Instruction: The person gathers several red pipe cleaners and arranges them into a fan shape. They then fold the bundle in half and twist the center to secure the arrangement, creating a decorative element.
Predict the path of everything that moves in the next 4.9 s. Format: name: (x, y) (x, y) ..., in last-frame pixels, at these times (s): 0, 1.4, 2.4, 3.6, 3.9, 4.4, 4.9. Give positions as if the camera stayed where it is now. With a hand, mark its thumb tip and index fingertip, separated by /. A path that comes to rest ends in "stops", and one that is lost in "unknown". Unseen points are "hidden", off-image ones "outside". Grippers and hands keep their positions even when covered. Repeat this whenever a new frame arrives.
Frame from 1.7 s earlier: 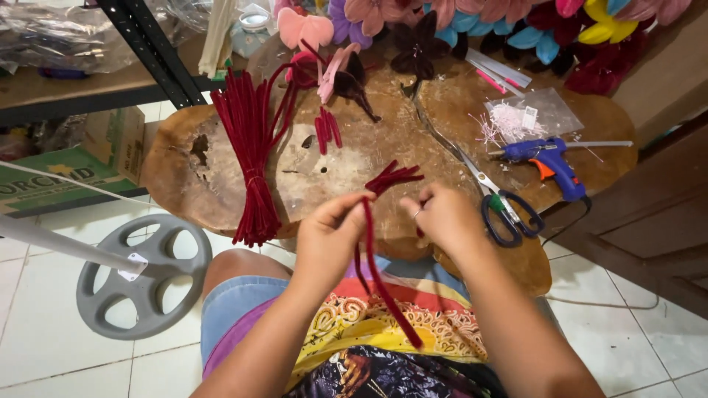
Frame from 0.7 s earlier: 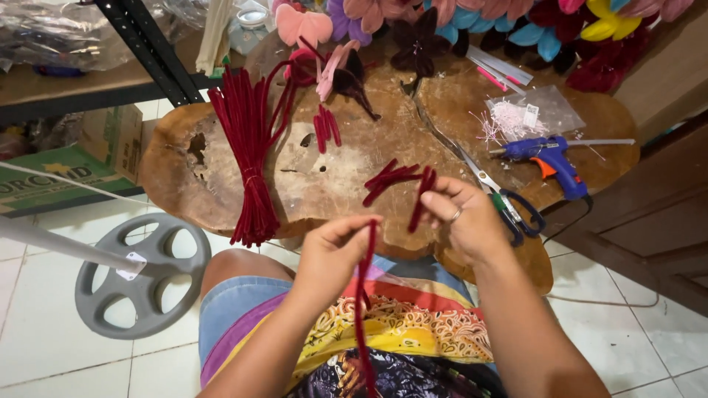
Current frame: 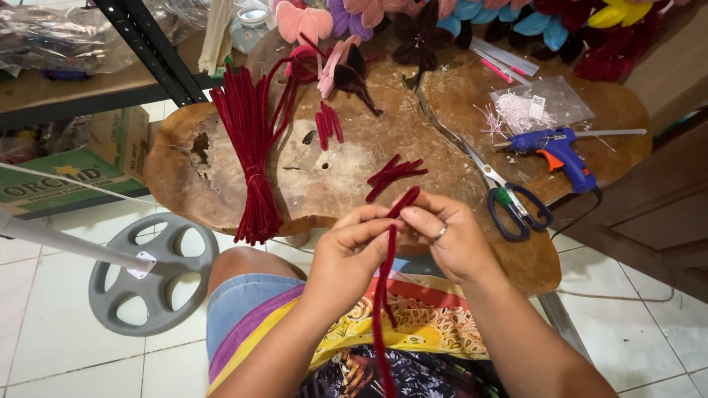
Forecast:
long red pipe cleaner: (384, 276) (350, 221) (385, 240) (415, 263) (411, 268) (401, 273) (404, 280)
short red pipe cleaner: (403, 203) (407, 240) (413, 241) (433, 209) (426, 208) (428, 207) (431, 204)
left hand: (395, 234)/(401, 223) (368, 206)/(377, 196) (370, 212)/(375, 196) (401, 241)/(412, 232) (392, 239)/(403, 234) (391, 242)/(403, 239) (413, 247)/(390, 242)
right hand: (401, 212)/(397, 206) (431, 210)/(419, 205) (410, 270)/(406, 252) (420, 220)/(416, 216) (421, 218)/(417, 213) (410, 219)/(404, 217) (411, 215)/(412, 211)

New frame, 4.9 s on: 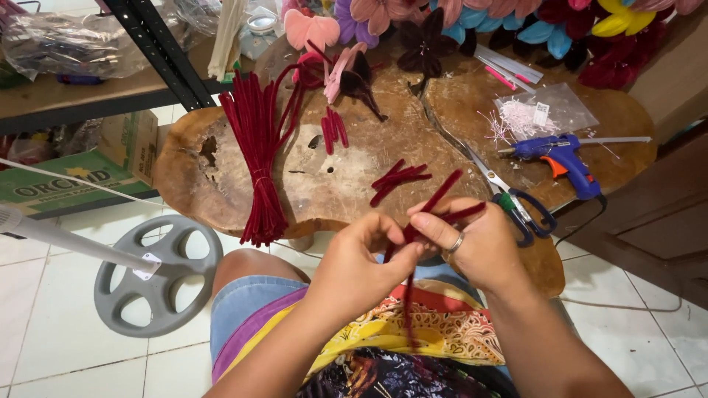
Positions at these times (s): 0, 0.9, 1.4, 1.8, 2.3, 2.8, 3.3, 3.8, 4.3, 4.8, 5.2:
long red pipe cleaner: (408, 282) (389, 262) (409, 242) (411, 240) (386, 257) (369, 308) (358, 313) (373, 298) (369, 303) (380, 299) (332, 261)
short red pipe cleaner: (436, 207) (434, 204) (448, 210) (447, 203) (439, 200) (425, 200) (419, 198) (406, 196) (407, 212) (410, 209) (338, 180)
left hand: (418, 248)/(395, 244) (407, 256)/(398, 267) (418, 249)/(399, 272) (415, 250)/(399, 271) (406, 249)/(401, 255) (410, 238)/(399, 210) (405, 238)/(408, 241) (396, 226)/(404, 234) (397, 245)/(400, 259) (403, 243)/(406, 255) (337, 210)/(346, 214)
right hand: (416, 217)/(417, 214) (416, 218)/(419, 216) (431, 233)/(418, 226) (426, 218)/(423, 217) (417, 212)/(414, 210) (395, 219)/(406, 220) (394, 218)/(411, 224) (405, 207)/(412, 213) (447, 173)/(455, 178) (400, 204)/(399, 204) (415, 165)/(415, 158)

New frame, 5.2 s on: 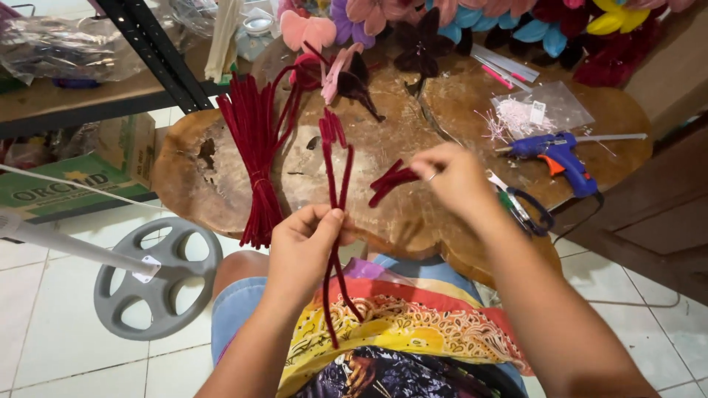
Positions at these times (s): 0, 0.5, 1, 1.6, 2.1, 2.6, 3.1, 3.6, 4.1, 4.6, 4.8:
long red pipe cleaner: (333, 263) (337, 261) (384, 263) (377, 260) (350, 297) (322, 297) (339, 245) (354, 209) (385, 221) (390, 227) (391, 227)
short red pipe cleaner: (337, 182) (341, 181) (406, 182) (401, 171) (417, 183) (432, 224) (349, 150) (310, 123) (344, 143) (360, 155) (365, 157)
short red pipe cleaner: (400, 176) (403, 174) (432, 175) (428, 194) (426, 205) (426, 262) (468, 263) (437, 288) (433, 253) (383, 289) (381, 288)
left hand: (337, 213)/(346, 216) (344, 209)/(353, 213) (401, 214)/(406, 219) (393, 210)/(400, 214) (397, 219)/(404, 216) (394, 251)/(397, 250) (349, 186)/(354, 190) (336, 165)/(340, 157) (363, 179)/(364, 174) (380, 191)/(384, 188) (383, 190)/(386, 194)
right hand: (413, 166)/(413, 159) (406, 177)/(404, 168) (446, 163)/(449, 160) (425, 201)/(431, 185) (419, 210)/(421, 198) (438, 248)/(416, 255) (481, 266)/(464, 262) (432, 300)/(426, 289) (432, 263)/(425, 248) (380, 306)/(386, 290) (376, 307)/(384, 294)

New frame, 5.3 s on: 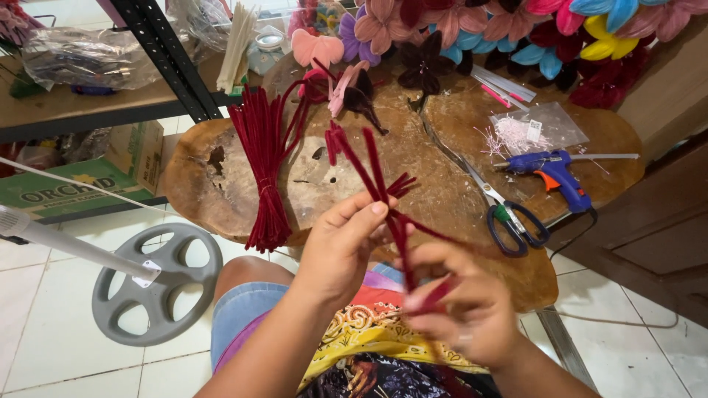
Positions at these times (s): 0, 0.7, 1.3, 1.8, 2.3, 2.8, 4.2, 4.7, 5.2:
long red pipe cleaner: (400, 238) (394, 244) (419, 256) (414, 259) (408, 264) (430, 254) (426, 275) (429, 282) (437, 288)
short red pipe cleaner: (368, 171) (359, 165) (393, 170) (400, 169) (409, 177) (420, 187) (414, 185) (433, 189) (442, 198)
short red pipe cleaner: (415, 296) (453, 282) (451, 252) (404, 210) (408, 215) (415, 221) (418, 217) (432, 224) (439, 235)
left hand: (384, 209)/(395, 204) (375, 203)/(384, 203) (401, 214)/(408, 209) (401, 200)/(402, 196) (406, 214)/(416, 213) (417, 224)/(414, 240) (418, 225)/(428, 233) (429, 240)/(441, 239) (436, 249)/(444, 259)
right hand: (406, 321)/(408, 303) (458, 295)/(446, 290) (455, 270)/(443, 261) (415, 222)/(413, 211) (419, 237)/(409, 204) (425, 233)/(431, 200) (424, 236)/(439, 201) (436, 246)/(435, 221) (442, 255)/(437, 226)

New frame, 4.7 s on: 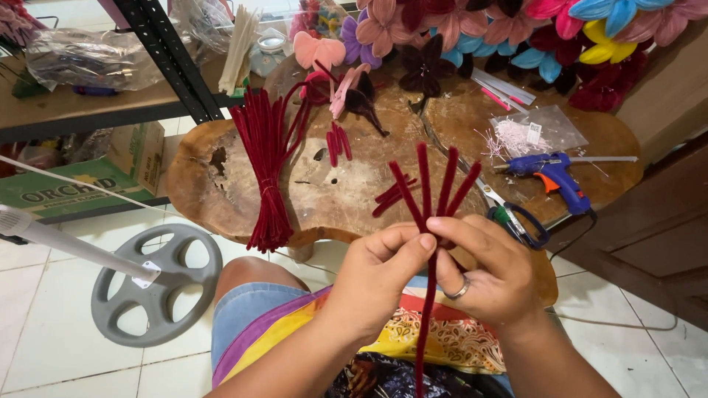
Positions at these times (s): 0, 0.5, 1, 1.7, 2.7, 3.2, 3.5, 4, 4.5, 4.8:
long red pipe cleaner: (430, 282) (439, 288) (440, 288) (441, 290) (436, 291) (425, 294) (417, 275) (422, 275) stops
short red pipe cleaner: (435, 190) (443, 198) (451, 199) (456, 203) (453, 202) (451, 205) (429, 207) (437, 206) (451, 210) (442, 208)
short red pipe cleaner: (434, 224) (440, 236) (446, 236) (448, 240) (443, 239) (441, 240) (421, 237) (426, 237) stops
left hand: (430, 240)/(442, 239) (438, 249)/(445, 259) (442, 253)/(449, 259) (445, 256)/(449, 265) (440, 258)/(446, 263) (437, 261)/(444, 258) (416, 249)/(421, 252) (420, 249)/(425, 255) (423, 253)/(427, 251) (422, 253)/(424, 248)
right hand: (437, 246)/(437, 221) (443, 255)/(439, 226) (447, 257)/(449, 230) (450, 259)/(453, 235) (442, 258)/(450, 235) (438, 257)/(445, 236) (458, 258)/(499, 185) (445, 237)/(443, 219) (437, 228)/(428, 227) (423, 238)/(408, 225)

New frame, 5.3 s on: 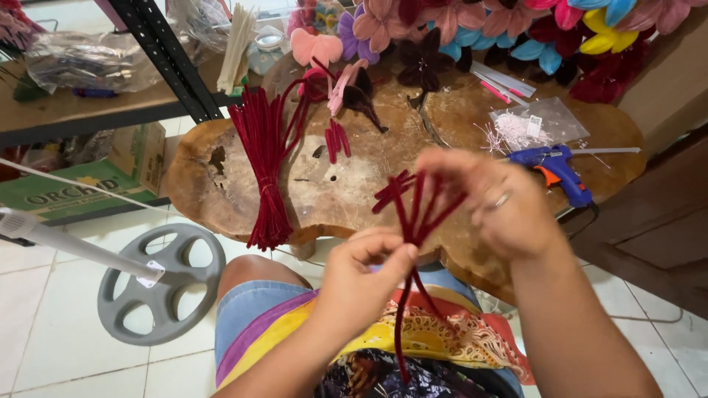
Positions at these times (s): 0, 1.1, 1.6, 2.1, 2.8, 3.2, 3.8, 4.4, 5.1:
long red pipe cleaner: (410, 279) (368, 261) (384, 270) (390, 273) (385, 267) (385, 273) (390, 284) (367, 259) (361, 243)
short red pipe cleaner: (421, 210) (350, 189) (372, 199) (384, 203) (369, 193) (371, 197) (380, 206) (340, 178) (329, 172)
short red pipe cleaner: (414, 238) (356, 220) (376, 231) (387, 235) (375, 226) (377, 232) (384, 242) (351, 214) (344, 204)
short red pipe cleaner: (386, 199) (417, 193) (394, 249) (409, 243) (418, 235) (412, 274) (425, 242) (439, 238) (472, 277)
left hand: (414, 254)/(416, 261) (357, 230)/(360, 241) (378, 242)/(377, 257) (388, 245)/(390, 254) (376, 236)/(373, 258) (378, 243)/(375, 262) (385, 253)/(386, 266) (354, 227)/(363, 230) (346, 214)/(342, 240)
right hand: (452, 176)/(423, 170) (440, 200)/(450, 188) (391, 263)/(385, 239) (397, 246)/(392, 237) (405, 248)/(400, 240) (397, 268)/(391, 259) (420, 255)/(409, 262) (436, 233)/(437, 248) (471, 284)/(468, 287)

